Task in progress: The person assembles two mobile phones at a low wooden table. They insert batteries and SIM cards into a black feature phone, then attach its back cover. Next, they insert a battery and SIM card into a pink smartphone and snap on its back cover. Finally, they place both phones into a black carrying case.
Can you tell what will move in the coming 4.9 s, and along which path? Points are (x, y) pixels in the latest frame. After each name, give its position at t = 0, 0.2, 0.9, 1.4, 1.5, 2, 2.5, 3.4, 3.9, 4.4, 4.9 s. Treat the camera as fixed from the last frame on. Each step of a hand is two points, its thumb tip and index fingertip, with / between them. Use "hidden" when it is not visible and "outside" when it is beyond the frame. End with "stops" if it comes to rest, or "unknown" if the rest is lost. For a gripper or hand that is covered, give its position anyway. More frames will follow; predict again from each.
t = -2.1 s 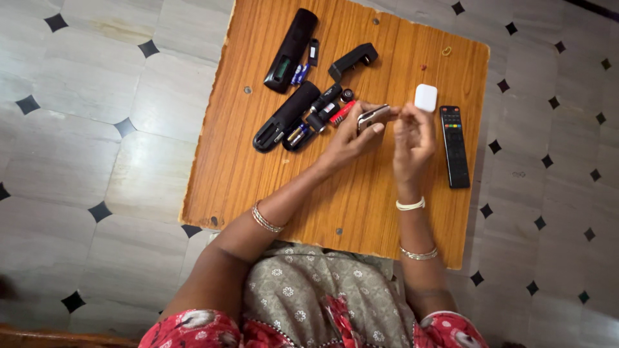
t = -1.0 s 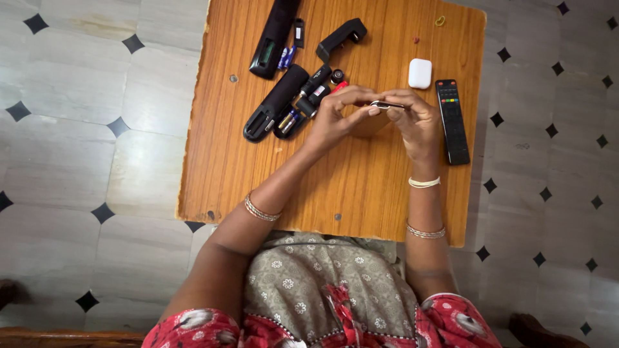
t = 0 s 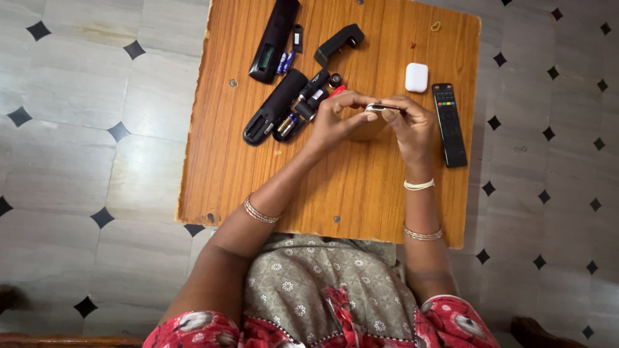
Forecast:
pink keypad mobile phone: (380, 114) (369, 113) (364, 109) (384, 108) (385, 113) (384, 112) (384, 114) (378, 114) (368, 114) (367, 113) (357, 107)
left hand: (375, 118)/(375, 103) (366, 104)/(368, 94) (369, 108)/(371, 100) (366, 111)/(367, 97) (371, 116)/(372, 105) (374, 115)/(372, 108) (378, 119)/(378, 107) (379, 111)/(375, 105) (381, 122)/(377, 106) (378, 120)/(374, 107) (346, 85)/(347, 80)
right hand: (384, 110)/(382, 102) (381, 114)/(379, 98) (365, 117)/(368, 108) (390, 110)/(398, 102) (387, 115)/(395, 105) (381, 118)/(390, 104) (382, 116)/(391, 105) (370, 121)/(377, 104) (372, 117)/(371, 107) (372, 118)/(370, 105) (353, 129)/(364, 104)

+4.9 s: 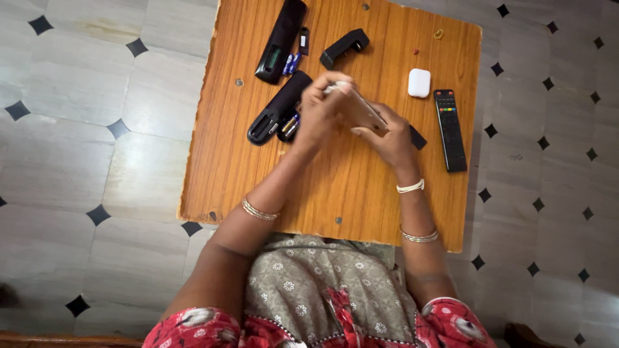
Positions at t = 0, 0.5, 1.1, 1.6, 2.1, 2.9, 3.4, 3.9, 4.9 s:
pink keypad mobile phone: (359, 109) (377, 103) (381, 110) (381, 110) (384, 106) (382, 107) (364, 106) (383, 113) (383, 107)
left hand: (349, 87)/(349, 82) (366, 106)/(363, 92) (373, 114)/(372, 102) (373, 113)/(371, 104) (373, 112)/(376, 98) (376, 109)/(376, 100) (371, 106)/(371, 86) (374, 112)/(373, 104) (377, 107)/(376, 99)
right hand: (354, 130)/(365, 106) (388, 111)/(393, 102) (382, 114)/(388, 107) (383, 113)/(388, 105) (391, 114)/(397, 105) (371, 117)/(375, 105) (369, 117)/(372, 109) (378, 114)/(387, 105) (387, 109)/(397, 101)

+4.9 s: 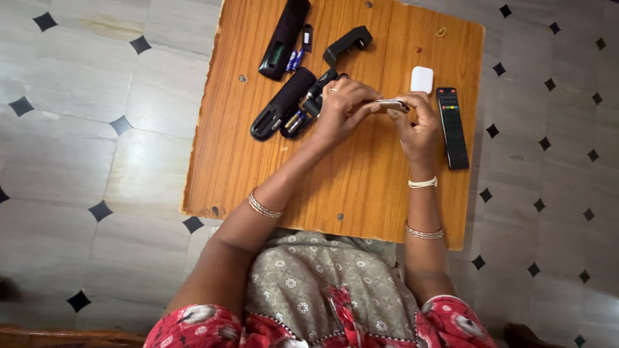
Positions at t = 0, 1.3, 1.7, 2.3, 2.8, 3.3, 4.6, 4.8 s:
pink keypad mobile phone: (384, 107) (374, 106) (368, 96) (384, 108) (377, 105) (366, 104) (377, 96) (377, 97)
left hand: (379, 108)/(377, 99) (370, 96)/(369, 85) (350, 79)/(353, 73) (374, 112)/(373, 102) (372, 100)/(373, 97) (351, 79)/(362, 87) (364, 95)/(370, 97) (363, 95)/(369, 98)
right hand: (388, 110)/(398, 102) (371, 117)/(378, 110) (372, 118)/(379, 112) (381, 111)/(385, 105) (369, 116)/(375, 100) (360, 117)/(358, 116) (380, 104)/(376, 107) (379, 103)/(375, 107)

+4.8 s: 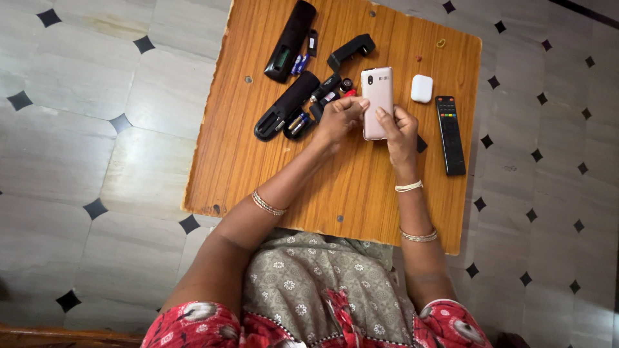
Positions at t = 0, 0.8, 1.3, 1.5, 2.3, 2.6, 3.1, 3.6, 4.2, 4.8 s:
pink keypad mobile phone: (378, 103) (375, 101) (374, 102) (376, 103) (375, 102) (377, 103) (382, 106) (381, 106) (374, 108) (366, 116)
left hand: (364, 101)/(370, 104) (361, 93)/(368, 102) (362, 98)/(363, 89) (362, 97)/(364, 88) (364, 98)/(363, 85) (362, 99)/(365, 85) (367, 104)/(374, 88) (367, 101)/(371, 87) (361, 94)/(368, 105) (357, 90)/(365, 99)
right hand: (380, 109)/(376, 113) (374, 112)/(371, 110) (374, 109)/(372, 113) (373, 109)/(372, 112) (372, 108)/(370, 109) (372, 109)/(372, 108) (373, 111)/(373, 109) (374, 108)/(370, 110) (369, 111)/(366, 112) (361, 122)/(362, 122)

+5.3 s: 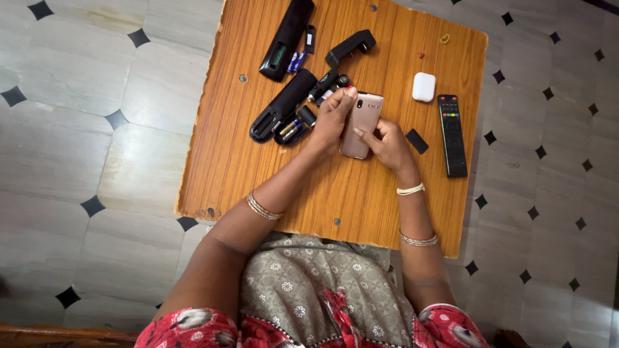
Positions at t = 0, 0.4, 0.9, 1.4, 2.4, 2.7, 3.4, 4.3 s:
pink keypad mobile phone: (362, 125) (367, 120) (392, 97) (392, 111) (406, 114) (396, 115) (369, 114) (372, 125)
left hand: (352, 91)/(357, 104) (359, 96)/(366, 101) (367, 103)/(372, 110) (377, 124)/(383, 128) (383, 120)/(377, 94) (387, 131)/(382, 98) (364, 102)/(369, 111) (372, 108)/(372, 109)
right hand: (356, 131)/(358, 130) (362, 124)/(363, 127) (401, 107)/(388, 100) (398, 118)/(380, 111) (423, 102)/(395, 88) (402, 101)/(387, 102) (364, 120)/(387, 86) (390, 106)/(388, 98)

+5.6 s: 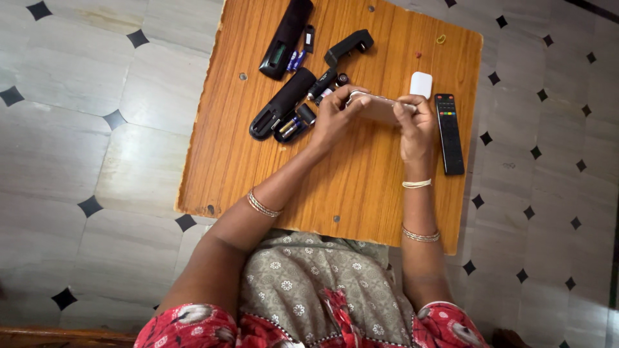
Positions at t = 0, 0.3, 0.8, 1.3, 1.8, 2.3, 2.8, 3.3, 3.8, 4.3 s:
pink keypad mobile phone: (381, 108) (374, 115) (373, 116) (370, 107) (379, 117) (379, 112) (377, 107) (371, 113) (363, 113) (359, 114)
left hand: (366, 100)/(368, 96) (364, 98)/(369, 99) (373, 110)/(372, 105) (355, 92)/(355, 89) (374, 114)/(372, 110) (374, 110)/(373, 104) (369, 100)/(372, 99) (369, 98)/(369, 102) (358, 88)/(359, 95) (354, 84)/(357, 89)
right hand: (397, 102)/(400, 98) (371, 112)/(375, 104) (376, 114)/(377, 109) (387, 107)/(386, 105) (392, 106)/(392, 107) (388, 108)/(389, 103) (375, 113)/(377, 103) (371, 117)/(371, 108) (361, 127)/(361, 115) (356, 127)/(355, 116)

